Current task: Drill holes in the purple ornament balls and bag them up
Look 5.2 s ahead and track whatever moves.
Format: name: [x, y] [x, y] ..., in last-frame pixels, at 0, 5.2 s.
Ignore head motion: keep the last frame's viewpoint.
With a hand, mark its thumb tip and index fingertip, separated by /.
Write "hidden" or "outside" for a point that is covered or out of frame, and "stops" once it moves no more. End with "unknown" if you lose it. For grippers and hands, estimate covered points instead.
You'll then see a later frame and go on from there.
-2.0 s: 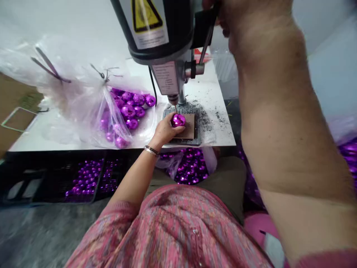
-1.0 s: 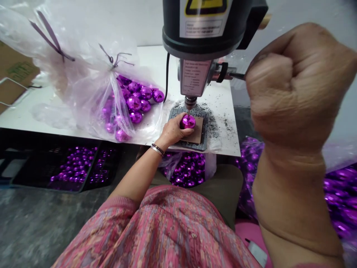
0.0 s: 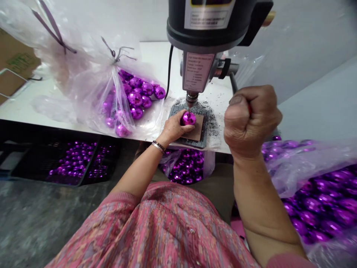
drill press lever with red knob: [234, 86] [269, 44]
left hand: [192, 127]/[189, 114] [184, 122]/[181, 115]

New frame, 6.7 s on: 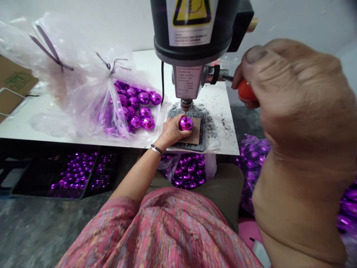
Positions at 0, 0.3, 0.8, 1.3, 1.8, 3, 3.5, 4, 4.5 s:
drill press lever with red knob: [235, 82] [224, 77] [225, 86] [221, 90] [246, 63] [245, 70] stops
purple ornament ball: [148, 124] [148, 124] [148, 124] [148, 124] [148, 124] [148, 123] [161, 127] [178, 124] [183, 122]
left hand: [189, 132]/[186, 117] [190, 132]/[187, 117] [191, 131]/[188, 117] [191, 130]/[187, 118] [189, 137]/[186, 121] [152, 128]/[145, 116] [166, 134]/[161, 117] [182, 129]/[177, 117] [186, 129]/[184, 115]
right hand: [249, 44]/[238, 85] [232, 65]/[235, 102] [236, 96]/[221, 88] [227, 111]/[214, 97] outside/[234, 34] [287, 4]/[239, 36] outside/[241, 52] outside/[276, 62] unknown

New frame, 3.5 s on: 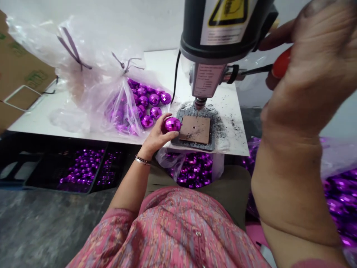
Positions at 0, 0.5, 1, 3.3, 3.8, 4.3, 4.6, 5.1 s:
drill press lever with red knob: [267, 69] [269, 67] [273, 68] hidden hidden hidden [249, 83] [246, 90]
purple ornament ball: [172, 125] [188, 123] [193, 122] [195, 123] stops
left hand: [177, 133]/[171, 115] [192, 128]/[187, 116] [195, 128]/[193, 115] [199, 131]/[197, 116] [199, 127]/[195, 116] stops
right hand: outside/[267, 51] outside/[306, 59] unknown

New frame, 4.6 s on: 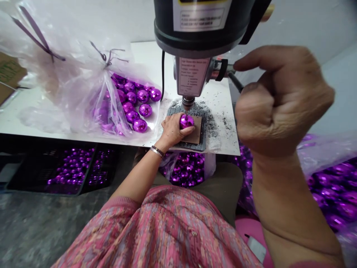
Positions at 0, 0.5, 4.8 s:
drill press lever with red knob: [237, 82] [233, 90] hidden
purple ornament ball: [140, 126] [140, 126] [186, 123]
right hand: [251, 86]/[233, 62] [241, 108]/[226, 91] unknown

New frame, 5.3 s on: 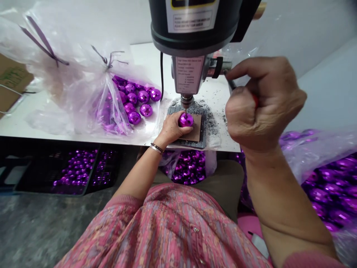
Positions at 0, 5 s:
purple ornament ball: [146, 110] [182, 117]
left hand: [189, 128]/[188, 118] [186, 120]/[183, 110]

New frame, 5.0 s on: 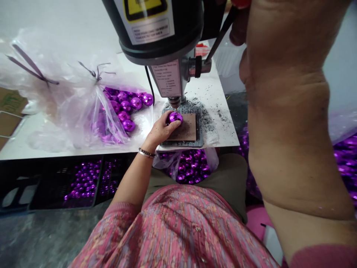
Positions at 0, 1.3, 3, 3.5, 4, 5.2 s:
drill press lever with red knob: hidden hidden [227, 48] [226, 52] [224, 56] [221, 55]
purple ornament ball: [175, 119] [182, 122] [182, 127] hidden hidden hidden
purple ornament ball: [128, 125] [128, 125] [128, 125] [134, 123] [140, 121] [176, 121]
left hand: [180, 121]/[176, 111] [185, 129]/[180, 114] [186, 135]/[181, 117] [138, 123]/[138, 114] [145, 127]/[140, 115] [177, 126]/[177, 114]

